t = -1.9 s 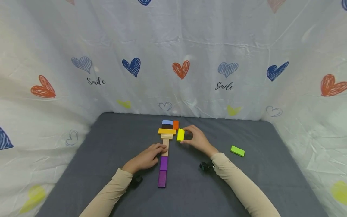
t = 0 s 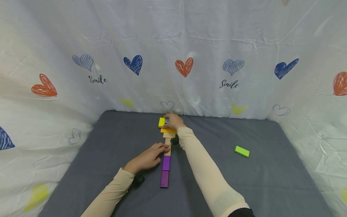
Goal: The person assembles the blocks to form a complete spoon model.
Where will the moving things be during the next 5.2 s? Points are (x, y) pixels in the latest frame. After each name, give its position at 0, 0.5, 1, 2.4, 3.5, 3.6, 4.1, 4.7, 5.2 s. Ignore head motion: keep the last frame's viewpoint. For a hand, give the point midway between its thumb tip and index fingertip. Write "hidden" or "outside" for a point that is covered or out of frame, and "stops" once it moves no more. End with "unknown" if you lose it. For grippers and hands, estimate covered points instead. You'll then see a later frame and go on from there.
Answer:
right hand: (161, 122) (161, 121) (161, 121) (164, 118) (174, 126) (174, 126) (177, 126) (208, 137) (244, 150)

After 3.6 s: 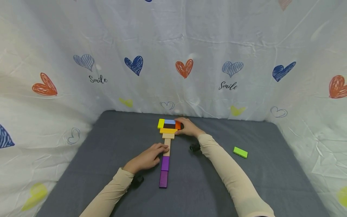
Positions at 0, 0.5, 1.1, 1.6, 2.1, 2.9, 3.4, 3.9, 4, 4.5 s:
lime green rectangular block: (240, 152) (240, 152) (240, 152) (240, 152) (241, 152) (240, 151) (230, 148) (209, 137) (204, 133) (184, 119)
right hand: (173, 126) (176, 127) (207, 137) (243, 151) (245, 154) (244, 154) (235, 150) (212, 138) (207, 135) (188, 121)

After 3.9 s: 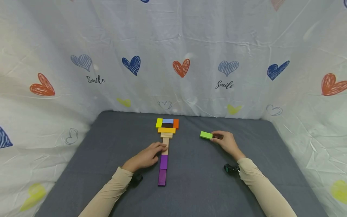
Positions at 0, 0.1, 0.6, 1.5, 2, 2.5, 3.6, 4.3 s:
lime green rectangular block: (206, 135) (201, 131) (182, 119) (170, 115) (168, 115) stops
right hand: (209, 136) (204, 133) (185, 120) (172, 115) stops

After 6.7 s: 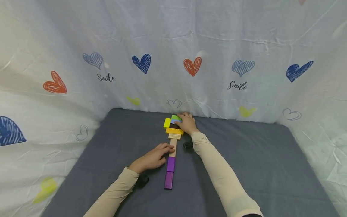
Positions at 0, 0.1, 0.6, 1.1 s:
right hand: (175, 118) (175, 118) (184, 121) unknown

